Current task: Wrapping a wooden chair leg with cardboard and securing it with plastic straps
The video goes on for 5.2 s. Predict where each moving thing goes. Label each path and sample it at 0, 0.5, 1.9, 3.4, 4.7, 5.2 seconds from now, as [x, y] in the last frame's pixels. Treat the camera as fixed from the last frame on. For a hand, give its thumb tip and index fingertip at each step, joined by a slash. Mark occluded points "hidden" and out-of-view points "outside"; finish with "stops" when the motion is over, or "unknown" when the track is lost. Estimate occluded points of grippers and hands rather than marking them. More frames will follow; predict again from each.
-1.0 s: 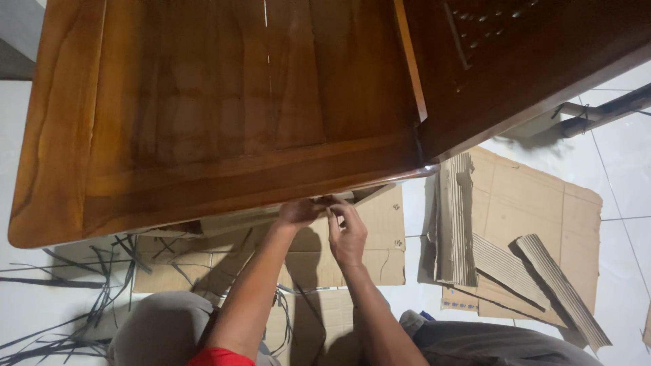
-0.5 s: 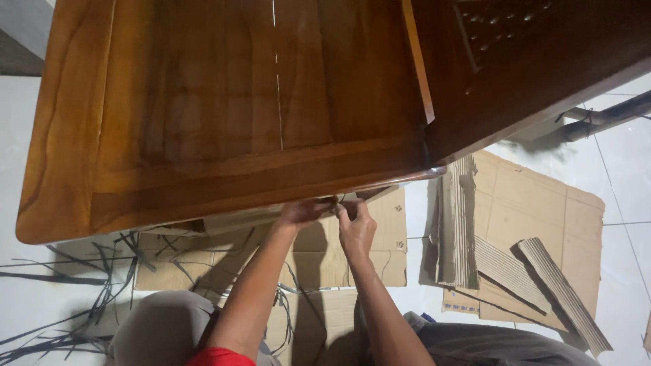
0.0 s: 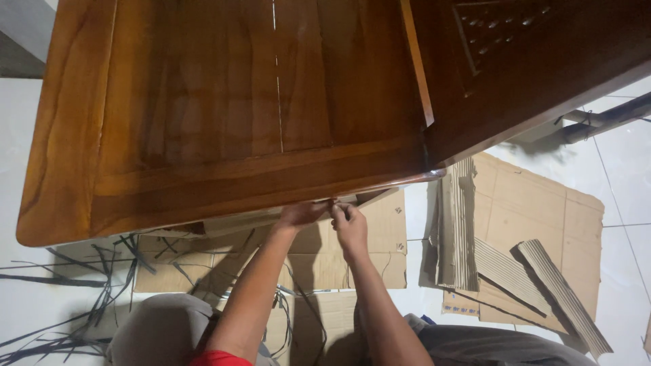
left hand: [332, 205]/[327, 193] [309, 193]/[328, 189] [316, 201]/[325, 194] [334, 203]/[336, 181] [326, 196]/[333, 185] [320, 198]/[333, 185]
right hand: [334, 208]/[334, 212] [341, 204]/[343, 203] [334, 199]/[333, 195] [337, 198]/[338, 199] [338, 196]/[335, 197] [334, 204]/[334, 206]

